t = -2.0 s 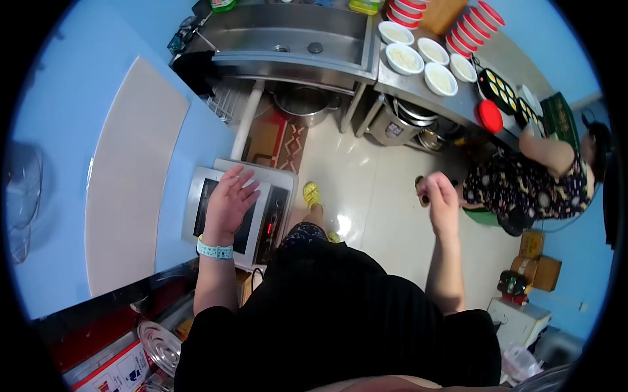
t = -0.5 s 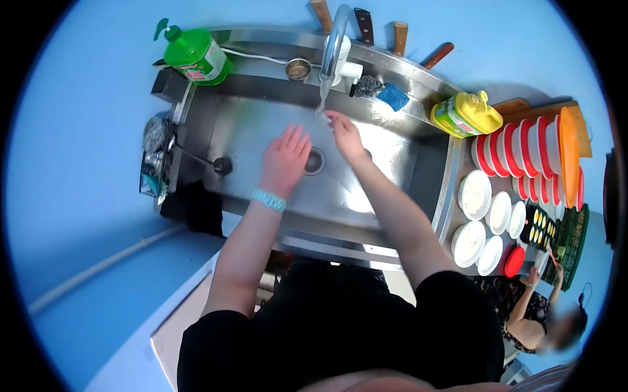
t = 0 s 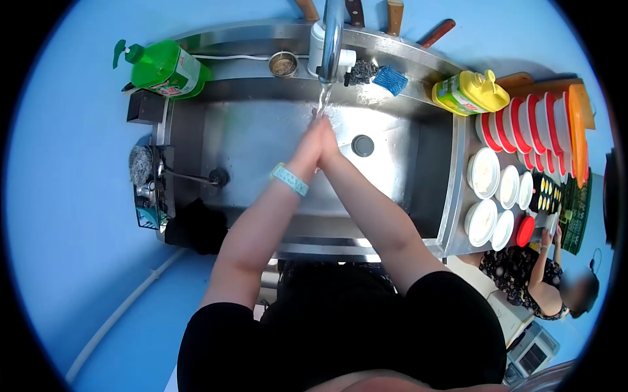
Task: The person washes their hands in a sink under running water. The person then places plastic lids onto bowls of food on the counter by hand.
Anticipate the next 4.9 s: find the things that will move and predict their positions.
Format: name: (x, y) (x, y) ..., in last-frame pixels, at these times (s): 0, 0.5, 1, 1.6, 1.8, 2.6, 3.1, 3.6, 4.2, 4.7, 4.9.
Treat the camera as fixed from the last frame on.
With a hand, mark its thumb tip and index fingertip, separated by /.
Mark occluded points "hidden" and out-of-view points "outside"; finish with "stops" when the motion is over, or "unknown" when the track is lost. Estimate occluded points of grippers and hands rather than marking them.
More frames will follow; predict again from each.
left hand: (313, 116)/(319, 113) (285, 121)/(302, 110) (308, 126)/(318, 123) (307, 107)/(321, 112) (314, 110)/(329, 109) (312, 154)/(304, 141) (320, 159)/(317, 139) (375, 215)/(397, 202) (494, 340)/(497, 334) (447, 339)/(447, 336) (447, 333)/(446, 336)
right hand: (318, 118)/(306, 120) (311, 101)/(306, 102) (303, 122)/(310, 116) (307, 117)/(306, 113) (317, 105)/(313, 104) (358, 99)/(350, 94) (315, 162)/(317, 149) (416, 238)/(411, 228) (493, 344)/(497, 332) outside (373, 377)/(373, 372)

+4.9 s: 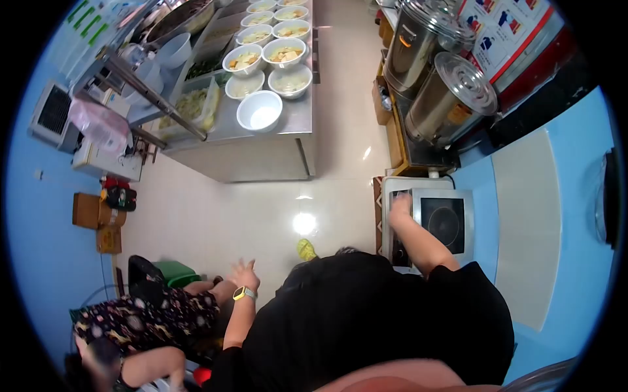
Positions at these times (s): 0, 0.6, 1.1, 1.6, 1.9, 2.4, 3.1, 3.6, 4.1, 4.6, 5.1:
left hand: (257, 266)/(252, 255) (330, 131)/(329, 125) (353, 50)/(356, 36) outside outside outside outside outside outside outside outside
right hand: (373, 196)/(366, 193) (418, 147)/(414, 141) (379, 58)/(375, 57) (354, 1)/(351, 2) outside outside outside outside outside outside outside

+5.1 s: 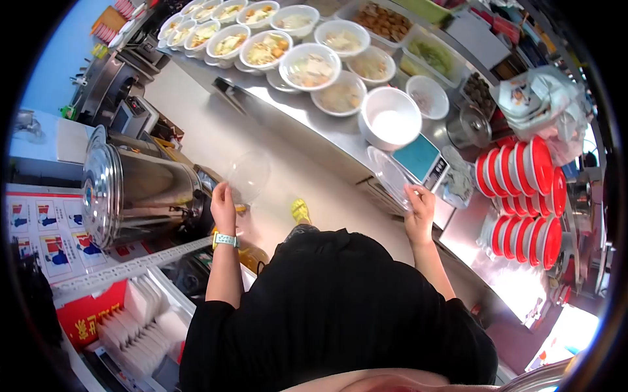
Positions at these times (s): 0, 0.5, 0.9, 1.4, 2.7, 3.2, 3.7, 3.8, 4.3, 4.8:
clear round plastic lid: (246, 179) (255, 52) (266, 46) stops
clear round plastic lid: (390, 176) (341, 85) (332, 44) (278, 7) (291, 17) stops
left hand: (228, 189)/(226, 184) (233, 69)/(234, 64) (250, 59)/(237, 53) (220, 42)/(222, 33) (197, 40)/(202, 34) (184, 30)/(186, 23) (175, 19)/(181, 13) (167, 25)/(172, 22) (177, 15)/(186, 7) (162, 11)/(162, 12)
right hand: (411, 207)/(405, 188) (346, 103)/(341, 84) (330, 51)/(329, 40) (264, 14)/(257, 4) (265, 37)/(265, 33) (295, 62)/(293, 58) (275, 51)/(275, 48) (274, 50)/(275, 47) (266, 40)/(268, 37) (266, 42)/(267, 39)

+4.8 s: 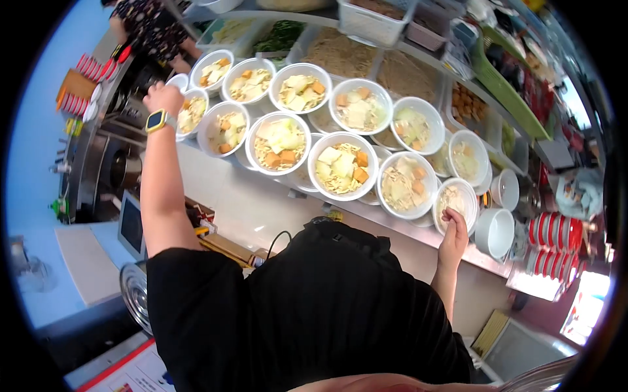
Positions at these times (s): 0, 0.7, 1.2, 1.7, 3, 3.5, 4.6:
left hand: (172, 94)/(171, 93) (500, 294)/(500, 299) (521, 339)/(521, 340) outside outside stops
right hand: (452, 221)/(448, 211) (479, 353)/(481, 349) outside outside (489, 390)/(488, 389) stops

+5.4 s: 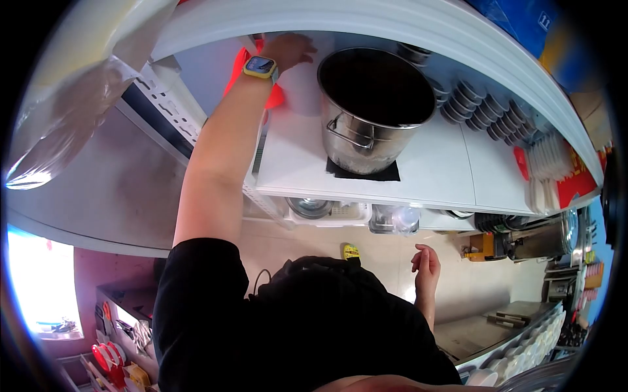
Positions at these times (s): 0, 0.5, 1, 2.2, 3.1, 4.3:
stack of clear plastic lids: (299, 83) (298, 75) (307, 62) (307, 64) (305, 69) (304, 74)
left hand: (306, 57)/(310, 49) (303, 56)/(311, 48) (308, 51)/(324, 45) (308, 45)/(315, 38) (308, 52)/(322, 46) (308, 57)/(324, 43)

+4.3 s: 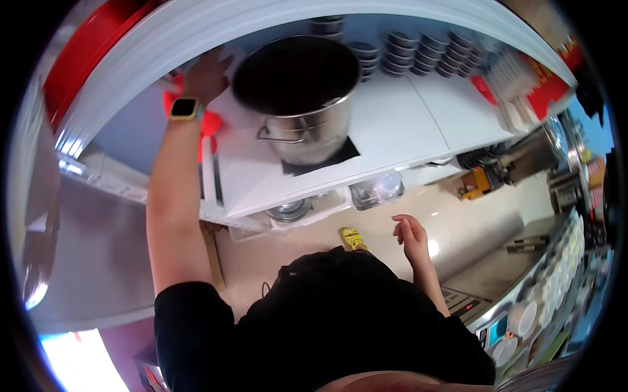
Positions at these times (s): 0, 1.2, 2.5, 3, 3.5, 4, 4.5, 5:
stack of clear plastic lids: (224, 93) (224, 93) (459, 223) (530, 240) (559, 221) (577, 233) (585, 233) (583, 237)
left hand: (221, 75)/(231, 56) (223, 75)/(230, 63) (441, 212)/(445, 185) (528, 213)/(526, 216) (562, 202)/(559, 212) (582, 225)/(579, 234) (589, 233)/(585, 240) (588, 233)/(586, 239)
right hand: (403, 220)/(394, 220) (402, 220)/(393, 220) (469, 242)/(472, 226) (539, 251)/(539, 249) (564, 233)/(563, 234) (577, 245)/(577, 248) (585, 245)/(584, 248) (578, 265)/(576, 266)

